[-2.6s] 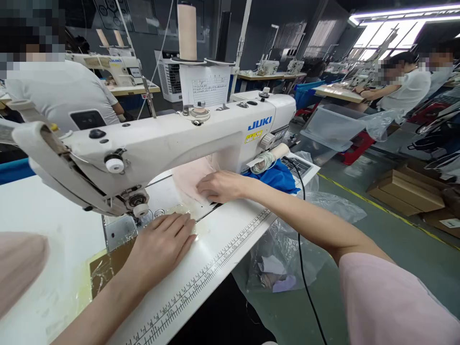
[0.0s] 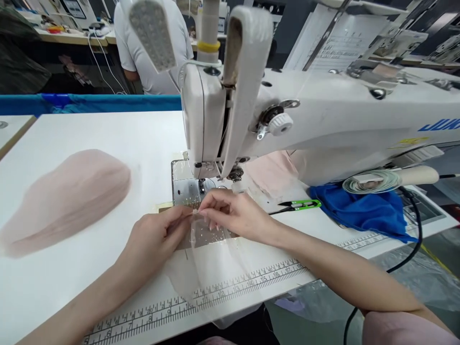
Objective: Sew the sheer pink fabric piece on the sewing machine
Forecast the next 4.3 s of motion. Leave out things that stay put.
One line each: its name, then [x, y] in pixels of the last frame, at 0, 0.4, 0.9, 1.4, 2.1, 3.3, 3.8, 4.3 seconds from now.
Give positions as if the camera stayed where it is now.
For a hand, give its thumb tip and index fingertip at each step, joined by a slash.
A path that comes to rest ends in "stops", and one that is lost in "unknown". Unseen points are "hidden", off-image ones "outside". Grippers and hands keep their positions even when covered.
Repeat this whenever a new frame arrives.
sheer pink fabric piece: [201, 257] [202, 260] [201, 263] [205, 269] [212, 247] [218, 237] stops
left hand: [189, 218]/[193, 219] [188, 217]/[193, 222] [192, 220]/[190, 226] [197, 230]/[197, 227] [200, 217]/[200, 204] [206, 214]/[210, 200] [206, 215]/[212, 200] [203, 212]/[211, 196]
right hand: [200, 213]/[203, 217] [200, 218]/[199, 217] [203, 220]/[196, 221] [207, 232]/[216, 246] [211, 202]/[208, 208] [216, 197]/[214, 194] stops

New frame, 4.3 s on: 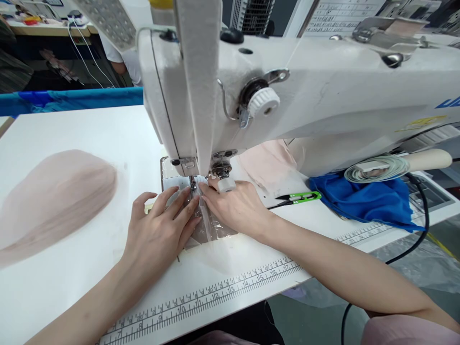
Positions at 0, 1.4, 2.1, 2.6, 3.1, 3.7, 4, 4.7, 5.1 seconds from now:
sheer pink fabric piece: [210, 236] [199, 207] [199, 217] [196, 212] [199, 203] [196, 199] [193, 196] [196, 192] [197, 192]
left hand: [192, 212]/[200, 194] [190, 207]/[196, 215] [193, 239]/[206, 232] [191, 238]/[205, 225] [188, 222]/[203, 209] [187, 210]/[195, 197] [186, 210]/[189, 208] [191, 195]/[195, 196] [193, 195]/[195, 192]
right hand: [208, 193]/[204, 188] [211, 202]/[207, 207] [217, 222]/[215, 229] [216, 219]/[212, 227] [210, 204]/[207, 210] [205, 195]/[201, 195] [204, 200]/[199, 202] [206, 190]/[201, 190] [203, 191]/[200, 190]

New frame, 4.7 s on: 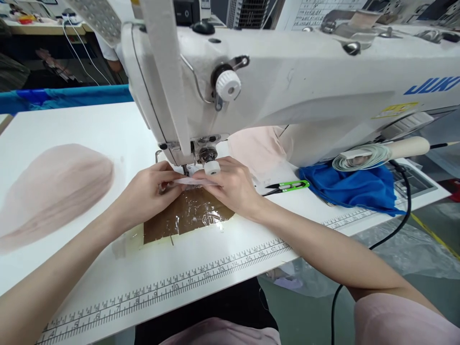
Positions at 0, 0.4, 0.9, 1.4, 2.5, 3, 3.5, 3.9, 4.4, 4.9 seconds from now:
left hand: [183, 183]/[188, 185] [185, 183]/[188, 182] [189, 182]/[188, 180] [184, 184]/[188, 182] [182, 202]/[193, 192] [181, 197]/[194, 186] [177, 197]/[192, 190] [178, 197]/[191, 189] [177, 194]/[191, 184] [177, 190]/[189, 182]
right hand: [196, 177]/[194, 179] [194, 177]/[192, 179] [196, 176]/[190, 175] [196, 176]/[191, 175] [205, 193]/[198, 198] [202, 190]/[196, 193] [196, 190]/[191, 188] [195, 191]/[192, 189] [195, 189]/[192, 188] [196, 186]/[193, 186]

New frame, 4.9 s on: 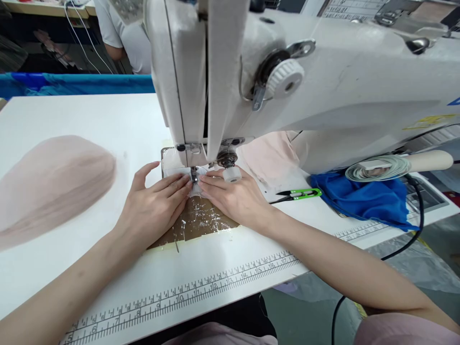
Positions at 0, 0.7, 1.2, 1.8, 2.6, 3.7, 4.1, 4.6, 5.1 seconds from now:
sheer pink fabric piece: [194, 183] [193, 179] [195, 201] [201, 205] stops
left hand: [185, 193]/[199, 184] [191, 195]/[191, 175] [182, 195]/[184, 193] [195, 208]/[201, 195] [204, 216]/[202, 191] [195, 233]/[199, 201] [189, 218]/[203, 195] [192, 219]/[199, 198] [190, 213]/[198, 195]
right hand: [205, 189]/[201, 188] [211, 186]/[202, 186] [218, 191]/[206, 202] [208, 194]/[206, 189] [208, 192]/[202, 184] [203, 232]/[205, 208] [208, 209]/[207, 215] [207, 215]/[207, 218] [206, 211]/[211, 217]

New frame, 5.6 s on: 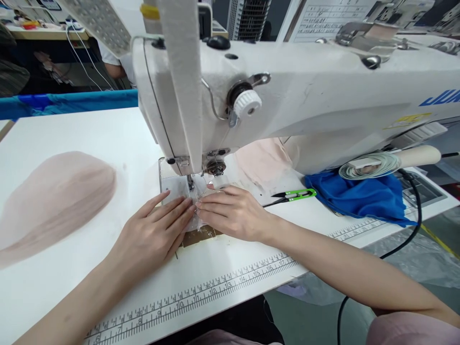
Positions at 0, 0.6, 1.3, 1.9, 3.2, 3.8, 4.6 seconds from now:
sheer pink fabric piece: [194, 201] [193, 195] [191, 189] [190, 186] [192, 230] [202, 250] [206, 261]
left hand: [185, 223]/[199, 207] [183, 215]/[196, 200] [184, 214]/[193, 199] [185, 209]/[192, 192] [185, 214]/[169, 211] [193, 212]/[188, 219] [194, 228]/[189, 232]
right hand: [201, 212]/[200, 213] [201, 205]/[197, 206] [197, 206]/[195, 199] [197, 202]/[195, 192] [203, 220]/[214, 228] [197, 225]/[197, 221] [196, 223]/[201, 220]

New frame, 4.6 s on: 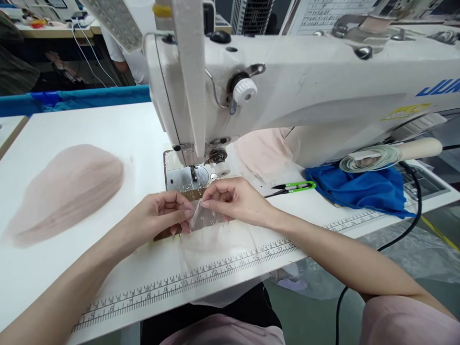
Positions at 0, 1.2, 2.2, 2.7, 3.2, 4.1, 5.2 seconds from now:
sheer pink fabric piece: [208, 241] [207, 234] [206, 235] [206, 236] [204, 239] [210, 241] [210, 222]
left hand: [198, 212]/[193, 217] [189, 208]/[195, 209] [191, 209]/[195, 209] [193, 207]/[192, 210] [191, 208]/[196, 199] [204, 224]/[202, 232] [197, 204]/[203, 195]
right hand: [200, 208]/[204, 206] [203, 207]/[203, 202] [203, 207]/[204, 205] [203, 208]/[197, 207] [206, 209]/[204, 209] [213, 221]/[214, 224] [203, 193]/[203, 184]

